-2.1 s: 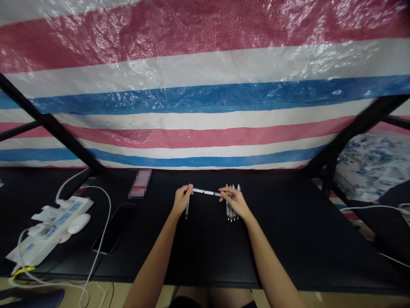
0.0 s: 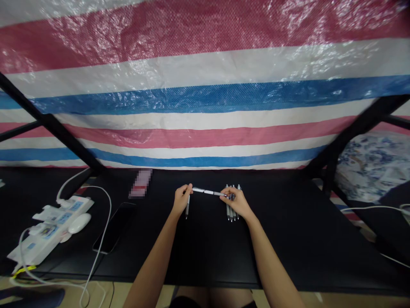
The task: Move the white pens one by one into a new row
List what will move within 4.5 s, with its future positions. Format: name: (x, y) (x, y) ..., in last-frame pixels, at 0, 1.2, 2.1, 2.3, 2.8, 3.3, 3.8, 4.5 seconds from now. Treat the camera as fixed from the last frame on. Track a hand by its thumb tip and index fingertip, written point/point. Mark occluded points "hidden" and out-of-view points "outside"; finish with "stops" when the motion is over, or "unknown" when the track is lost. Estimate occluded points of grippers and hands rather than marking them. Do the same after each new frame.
white pen with grey grip: (208, 192) (208, 192) (207, 193) (207, 193) (205, 193) (205, 193) (192, 191) (188, 200)
left hand: (191, 184)/(191, 194) (191, 184)/(191, 194) (192, 184)/(192, 194) (191, 184)/(191, 194) (190, 183)/(189, 195) (190, 183)/(192, 192) (182, 180)/(181, 176) (186, 182)/(186, 177)
right hand: (220, 196)/(221, 194) (220, 194)/(222, 200) (221, 191)/(222, 203) (220, 192)/(222, 203) (218, 194)/(220, 203) (218, 193)/(220, 204) (222, 190)/(222, 197) (236, 183)/(234, 193)

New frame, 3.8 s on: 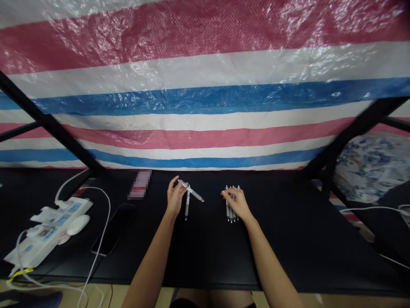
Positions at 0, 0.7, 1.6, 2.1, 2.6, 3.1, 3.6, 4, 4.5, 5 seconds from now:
white pen with grey grip: (192, 192) (188, 201) stops
left hand: (182, 181)/(181, 177) (185, 183)/(186, 178) (187, 184)/(187, 179) (187, 184)/(186, 178) (187, 184)/(187, 180) (187, 184)/(187, 179) (188, 184)/(188, 180) (192, 186)/(189, 177) (195, 190)/(197, 186) (194, 190)/(194, 188)
right hand: (222, 191)/(222, 198) (236, 184)/(233, 194) (237, 183)/(234, 193) (237, 183)/(234, 194) (237, 183)/(234, 193) (236, 183)/(234, 194) (237, 183)/(235, 194) (236, 183)/(234, 194) (236, 184)/(232, 192) (226, 193)/(230, 199)

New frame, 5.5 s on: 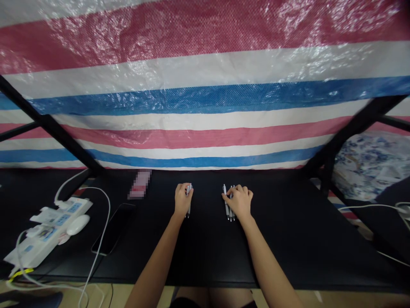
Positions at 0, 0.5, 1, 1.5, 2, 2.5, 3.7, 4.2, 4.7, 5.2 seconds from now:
white pen with grey grip: (226, 202) (238, 187) (217, 192) (213, 194) (209, 191) (209, 190) (209, 191) stops
left hand: (191, 188)/(192, 185) (192, 189)/(192, 185) (193, 187)/(194, 182) (199, 192)/(201, 190) (193, 187)/(194, 186) (193, 187)/(195, 186) (194, 188)/(195, 187) (194, 188)/(195, 189) (193, 186)/(191, 196) (192, 185)/(190, 197)
right hand: (223, 192)/(227, 196) (241, 181)/(241, 186) (221, 195)/(220, 191) (218, 196)/(217, 194) (222, 193)/(221, 191) (222, 193)/(222, 188) (223, 190)/(221, 191) (220, 193)/(219, 192) stops

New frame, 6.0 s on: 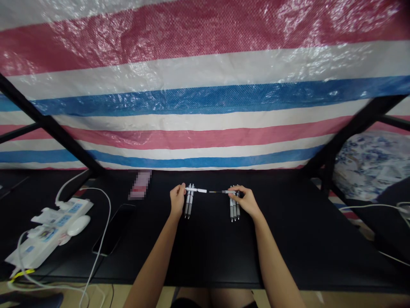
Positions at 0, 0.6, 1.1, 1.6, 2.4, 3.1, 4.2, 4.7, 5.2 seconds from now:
left hand: (184, 183)/(183, 194) (187, 183)/(185, 195) (190, 184)/(189, 195) (193, 185)/(194, 196) (194, 186)/(195, 195) (194, 186)/(194, 195) (192, 185)/(192, 194) (193, 186)/(193, 194) (194, 187)/(195, 187)
right hand: (229, 193)/(229, 191) (228, 193)/(228, 191) (227, 194)/(227, 192) (224, 195)/(224, 194) (222, 196)/(222, 194) (223, 191)/(221, 191) (223, 193)/(223, 193) (225, 190)/(225, 201) (225, 190)/(226, 203)

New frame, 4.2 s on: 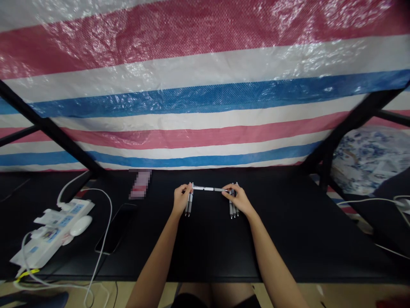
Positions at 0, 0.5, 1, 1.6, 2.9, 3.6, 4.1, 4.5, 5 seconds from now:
white pen with grey grip: (208, 188) (209, 190) (209, 190) (209, 190) (188, 201) (192, 201) (180, 198) (184, 200) (184, 201)
left hand: (192, 183)/(192, 193) (192, 184)/(193, 192) (194, 186)/(195, 186) (193, 186)/(195, 184) (185, 182)/(184, 178) (185, 181)/(184, 181) (176, 183)/(176, 180) (180, 183)/(180, 180) (182, 181)/(182, 180)
right hand: (222, 191)/(222, 190) (224, 188)/(224, 198) (224, 187)/(225, 200) (224, 187)/(225, 201) (233, 182)/(227, 189) (238, 180)/(231, 187) stops

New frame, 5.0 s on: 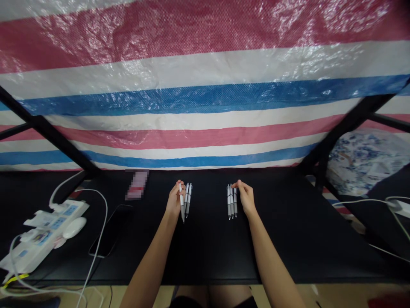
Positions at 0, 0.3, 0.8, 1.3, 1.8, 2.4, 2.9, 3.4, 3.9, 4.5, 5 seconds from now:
left hand: (180, 182)/(180, 181) (182, 182)/(182, 180) (184, 181)/(184, 181) (182, 181)/(182, 182) (181, 182)/(181, 181) (181, 182)/(181, 181) (187, 186)/(185, 176) (196, 192)/(196, 182) (192, 191)/(191, 180) (196, 192)/(196, 184) (195, 192)/(196, 188)
right hand: (238, 180)/(232, 188) (238, 180)/(232, 188) (237, 180)/(232, 188) (237, 180)/(232, 188) (237, 180)/(232, 188) (237, 180)/(231, 188) (236, 181)/(231, 188) (236, 181)/(230, 188) (233, 184)/(235, 189) (228, 190)/(231, 193) (224, 192)/(228, 193)

